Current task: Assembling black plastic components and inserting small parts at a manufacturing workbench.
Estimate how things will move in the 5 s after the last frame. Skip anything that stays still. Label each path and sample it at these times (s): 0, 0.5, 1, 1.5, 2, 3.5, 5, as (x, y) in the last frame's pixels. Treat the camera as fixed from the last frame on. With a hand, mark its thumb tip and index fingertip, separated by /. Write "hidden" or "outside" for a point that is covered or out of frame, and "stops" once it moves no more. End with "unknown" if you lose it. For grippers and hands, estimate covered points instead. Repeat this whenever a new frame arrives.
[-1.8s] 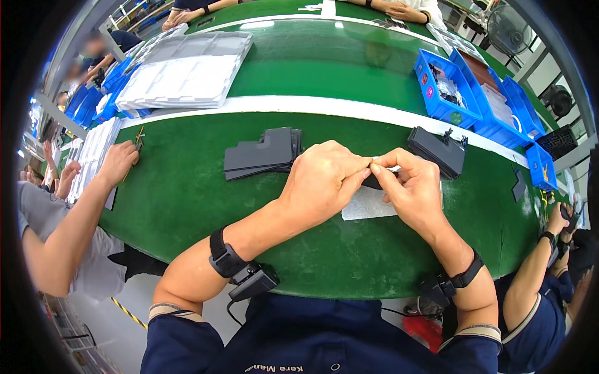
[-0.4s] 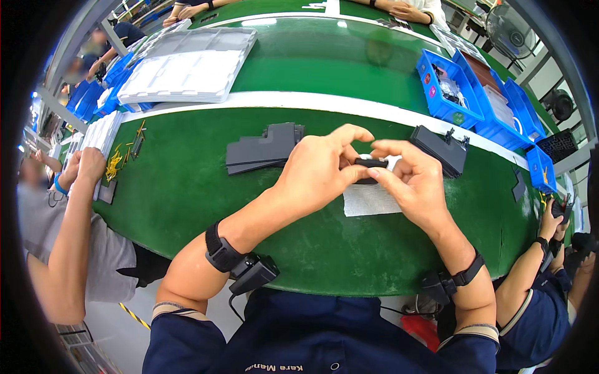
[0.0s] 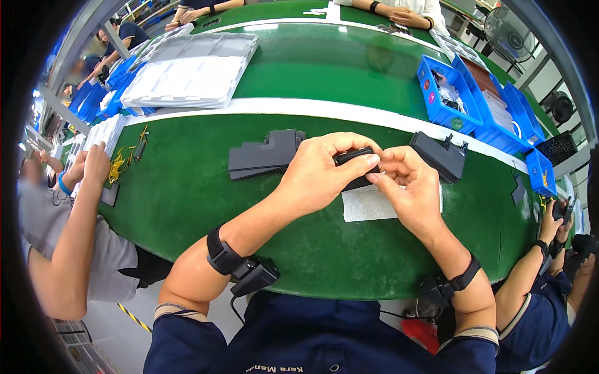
black L-shaped plastic panel: (354, 168) (355, 167) (357, 167) (350, 175) (289, 147) (289, 147) hidden
black L-shaped plastic panel: (439, 153) (439, 153) (439, 153) (439, 153) (426, 147) (365, 175) (365, 177)
left hand: (374, 163)/(375, 155) (373, 156)/(370, 150) (375, 157)/(373, 151) (367, 162)/(366, 153) (308, 113)/(305, 105) (341, 178)/(354, 158) (364, 161)/(357, 160)
right hand: (370, 173)/(375, 163) (374, 170)/(380, 164) (380, 166)/(383, 162) (372, 177)/(371, 176) (414, 151)/(419, 135) (388, 157)/(389, 152) (385, 168)/(386, 164)

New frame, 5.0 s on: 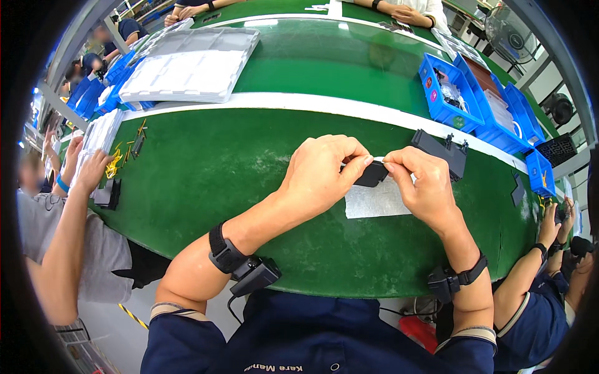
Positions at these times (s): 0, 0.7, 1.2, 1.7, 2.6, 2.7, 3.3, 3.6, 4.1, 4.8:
black L-shaped plastic panel: (369, 174) (355, 172) (354, 171) (355, 174) (364, 174) (366, 174) (368, 183) stops
left hand: (368, 159)/(361, 157) (366, 162)/(357, 159) (364, 164)/(354, 165) (367, 169)/(357, 167) (360, 166)/(349, 158) (361, 166)/(350, 160) (369, 170)/(366, 167) (367, 175)/(371, 166) (371, 179)/(371, 166) (366, 177)/(359, 169)
right hand: (388, 165)/(389, 162) (379, 169)/(381, 161) (375, 173)/(373, 163) (374, 174)/(370, 162) (382, 167)/(382, 158) (382, 167)/(382, 158) (381, 167)/(381, 167) stops

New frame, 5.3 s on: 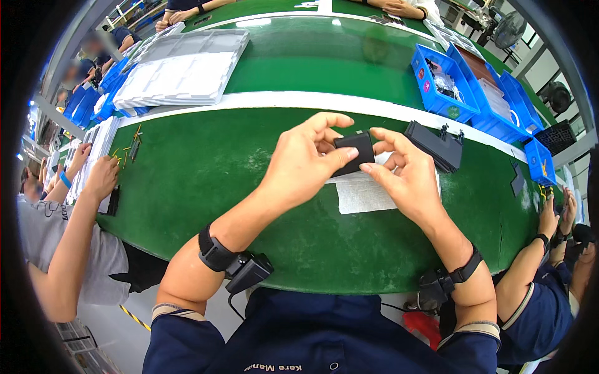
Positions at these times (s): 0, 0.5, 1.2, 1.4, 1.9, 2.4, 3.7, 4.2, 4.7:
black L-shaped plastic panel: (350, 156) (346, 155) (297, 150) (274, 147) stops
black L-shaped plastic panel: (435, 144) (435, 144) (435, 144) (435, 144) (425, 136) (352, 163) (351, 169) (360, 172) (361, 172)
left hand: (352, 155)/(349, 128) (364, 148)/(362, 145) (318, 129)/(320, 122) (312, 114)/(309, 106) (357, 164)/(359, 152) (357, 172)/(358, 134) (352, 148)/(355, 147) (365, 157)/(357, 157) (361, 158)/(354, 151)
right hand: (367, 167)/(372, 137) (369, 160)/(375, 151) (396, 148)/(402, 126) (424, 145)/(430, 123) (425, 146)/(429, 124) (363, 177)/(357, 165) (392, 157)/(380, 150) (382, 160)/(379, 159) (378, 158)/(378, 151)

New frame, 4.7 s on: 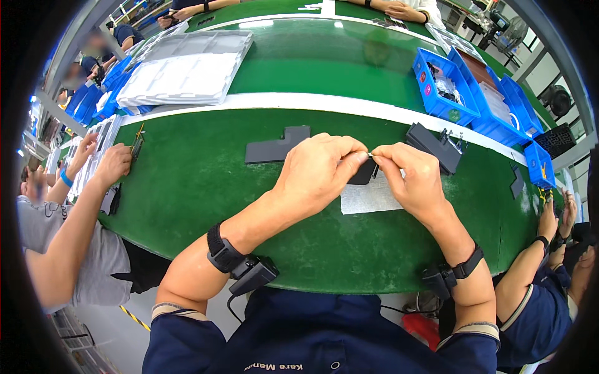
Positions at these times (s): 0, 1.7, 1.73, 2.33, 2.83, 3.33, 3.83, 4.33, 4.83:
black L-shaped plastic panel: (362, 172) (363, 172) (363, 173) (363, 181) (368, 179) (366, 179) (358, 175) (348, 158) (349, 156)
left hand: (361, 159)/(355, 153) (360, 166)/(352, 160) (361, 167)/(353, 160) (362, 170)/(361, 164) (361, 177)/(368, 162) (359, 176)/(349, 167) (362, 173)/(357, 155) (369, 159)/(367, 149) (368, 149)/(363, 145)
right hand: (378, 160)/(379, 153) (372, 162)/(372, 156) (371, 163)/(371, 159) (371, 165)/(371, 167) (374, 165)/(375, 168) (376, 162)/(375, 165) (368, 168)/(370, 170) (365, 167)/(370, 149) (368, 162)/(374, 157)

